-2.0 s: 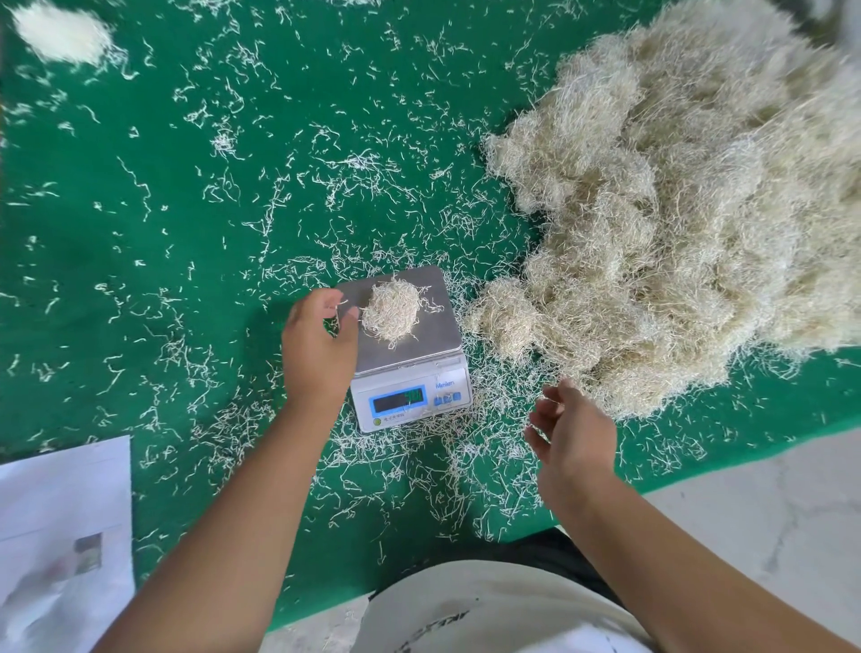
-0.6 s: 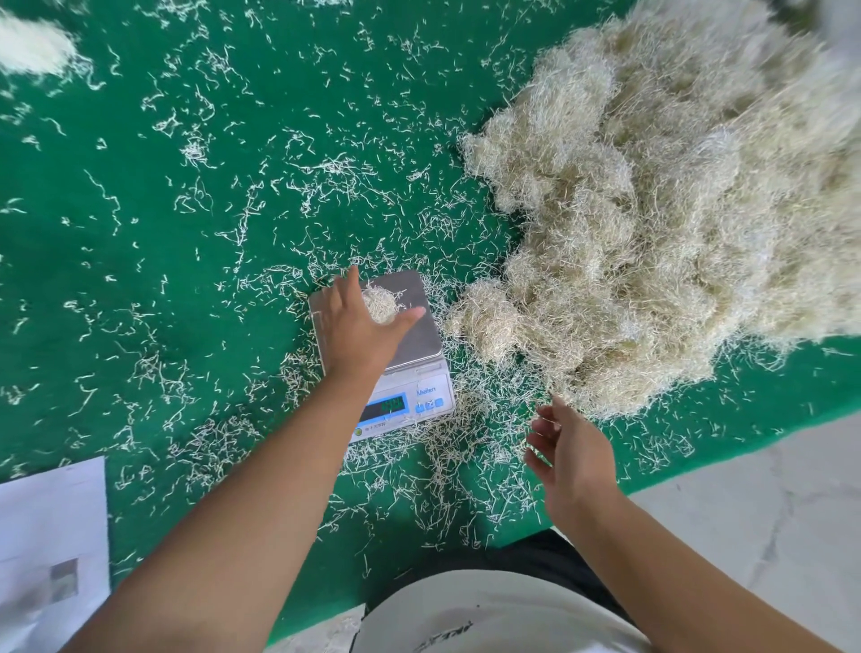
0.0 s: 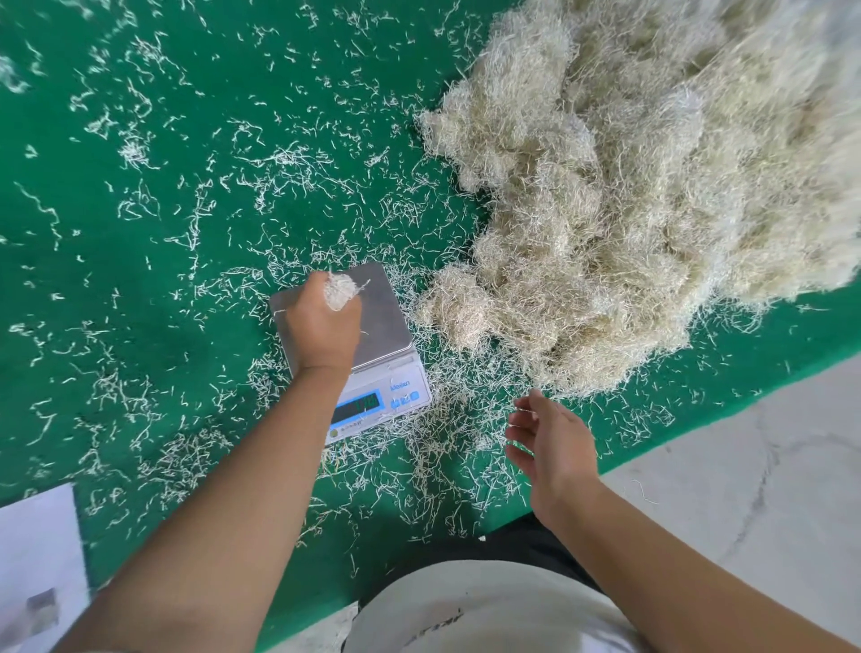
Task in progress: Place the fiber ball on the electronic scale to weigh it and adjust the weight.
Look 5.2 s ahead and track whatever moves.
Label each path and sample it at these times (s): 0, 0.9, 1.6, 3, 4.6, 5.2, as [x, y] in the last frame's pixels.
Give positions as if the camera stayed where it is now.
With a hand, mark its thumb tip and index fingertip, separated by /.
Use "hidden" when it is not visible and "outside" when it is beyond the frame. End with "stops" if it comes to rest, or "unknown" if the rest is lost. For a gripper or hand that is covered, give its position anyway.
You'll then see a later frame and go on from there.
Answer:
small white fiber ball: [338, 291] [279, 308] [245, 385] [428, 467] [525, 496] [369, 489]
left hand: [349, 299]/[339, 289] [298, 309]/[269, 298] [252, 363]/[234, 365] [440, 410]/[429, 384] [576, 505]/[540, 419] unknown
right hand: [532, 395]/[512, 406] [492, 401]/[475, 416] [481, 407]/[462, 420] [446, 428]/[447, 435] [550, 415]/[452, 441] [442, 551]/[394, 475]

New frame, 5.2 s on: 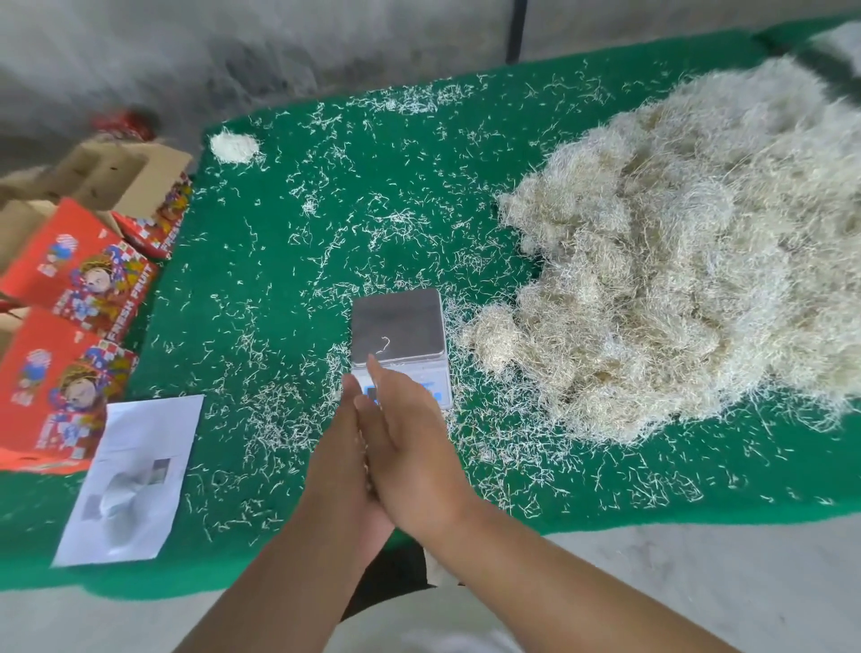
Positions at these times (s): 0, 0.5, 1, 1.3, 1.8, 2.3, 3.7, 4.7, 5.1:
small white fiber ball: [352, 381] [311, 387] [266, 392] [302, 369] [379, 361] [457, 361] [490, 349] [402, 361] [333, 350]
right hand: [368, 391]/[366, 366] [377, 364]/[380, 355] [312, 405]/[319, 372] [324, 356]/[311, 373] [367, 360]/[396, 356] [445, 360]/[469, 360] [481, 366]/[503, 346] [378, 390]/[389, 358] [321, 369]/[297, 345]

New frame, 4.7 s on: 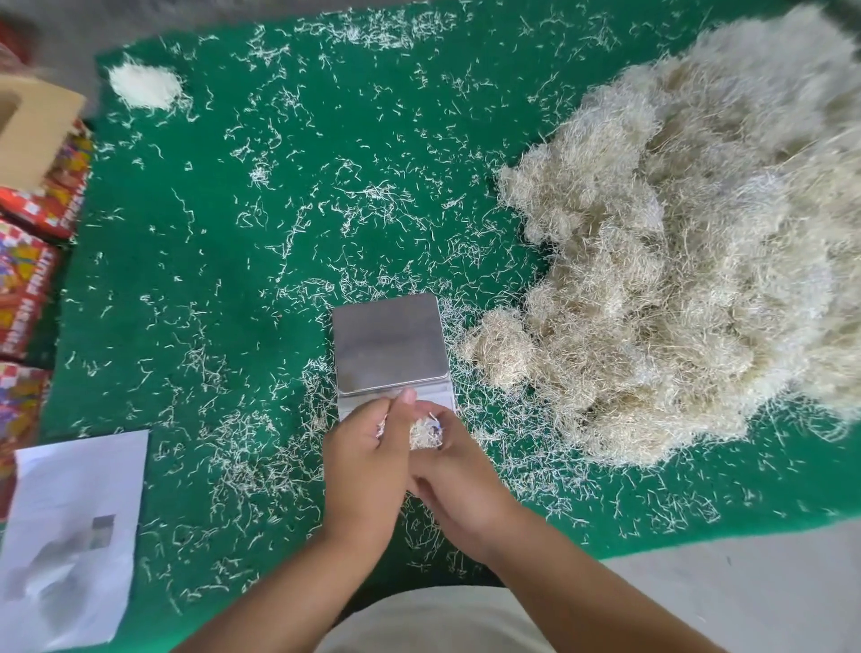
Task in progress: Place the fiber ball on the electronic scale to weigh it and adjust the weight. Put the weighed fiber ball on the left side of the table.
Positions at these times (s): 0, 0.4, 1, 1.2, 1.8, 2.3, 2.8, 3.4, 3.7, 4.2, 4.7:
small white fiber ball: [422, 432] [334, 441] [348, 362] [387, 318] [398, 342] [398, 342] [398, 342] [366, 315] [268, 213] hidden hidden
left hand: [408, 390]/[429, 405] [296, 410]/[320, 374] [253, 457]/[266, 441] [253, 514]/[241, 490] [253, 501]/[261, 498] [282, 546]/[298, 534] [284, 547]/[302, 538] [270, 417]/[275, 415] [259, 308]/[233, 286] unknown
right hand: [394, 472]/[399, 417] [322, 472]/[282, 437] [323, 346]/[340, 392] [353, 332]/[391, 324] [420, 355]/[426, 315] [459, 391]/[465, 354] [451, 387]/[455, 352] [372, 333]/[371, 290] [274, 226]/[273, 182] unknown

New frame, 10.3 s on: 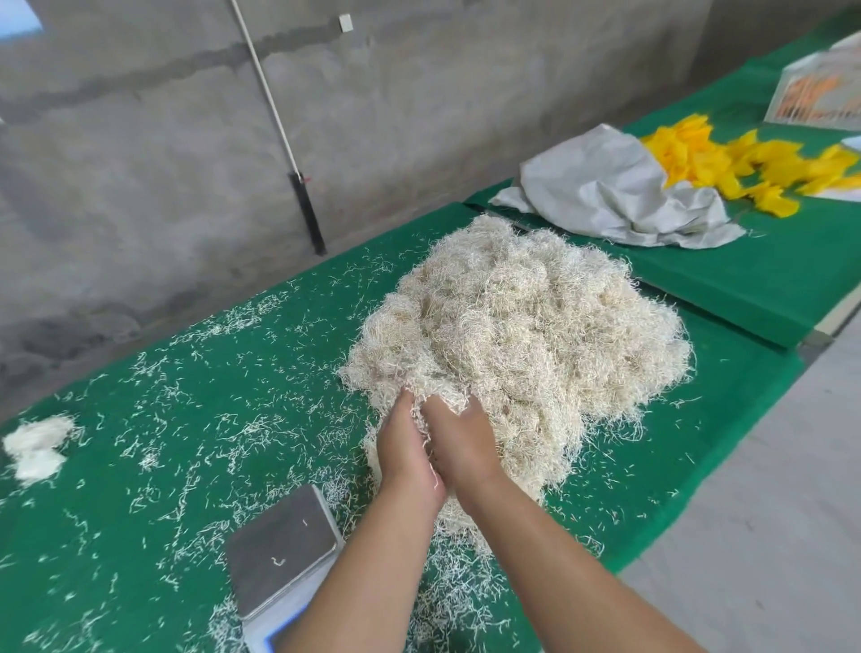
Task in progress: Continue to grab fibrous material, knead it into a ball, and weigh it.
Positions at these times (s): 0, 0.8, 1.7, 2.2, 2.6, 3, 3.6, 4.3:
cream fiber clump: [430, 397] [437, 409] [416, 432] [384, 488] [423, 496] [443, 466] [453, 468] [464, 470]
left hand: [411, 386]/[423, 403] [439, 413]/[419, 405] [401, 422]/[412, 434] [350, 483]/[358, 482] [392, 495]/[417, 459] [434, 467]/[446, 432] [429, 445]/[420, 484] [450, 469]/[453, 440]
right hand: [421, 394]/[465, 384] [450, 385]/[466, 388] [412, 408]/[416, 410] [426, 443]/[399, 458] [440, 444]/[396, 476] [441, 441]/[414, 455] [456, 439]/[380, 483] [465, 424]/[419, 448]

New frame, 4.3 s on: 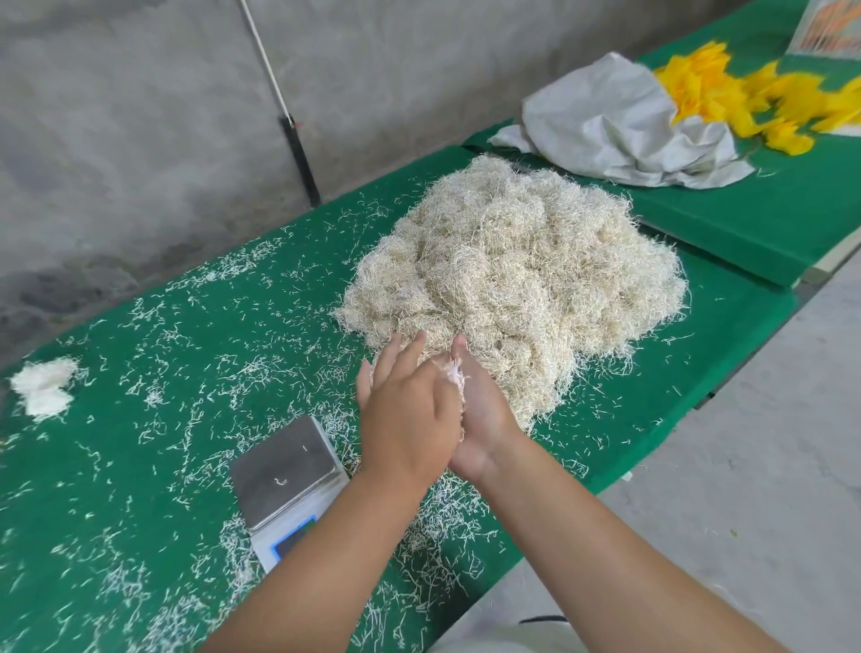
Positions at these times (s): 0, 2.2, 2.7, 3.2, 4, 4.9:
cream fiber clump: [453, 381] hidden hidden [260, 447] [270, 456] [266, 452]

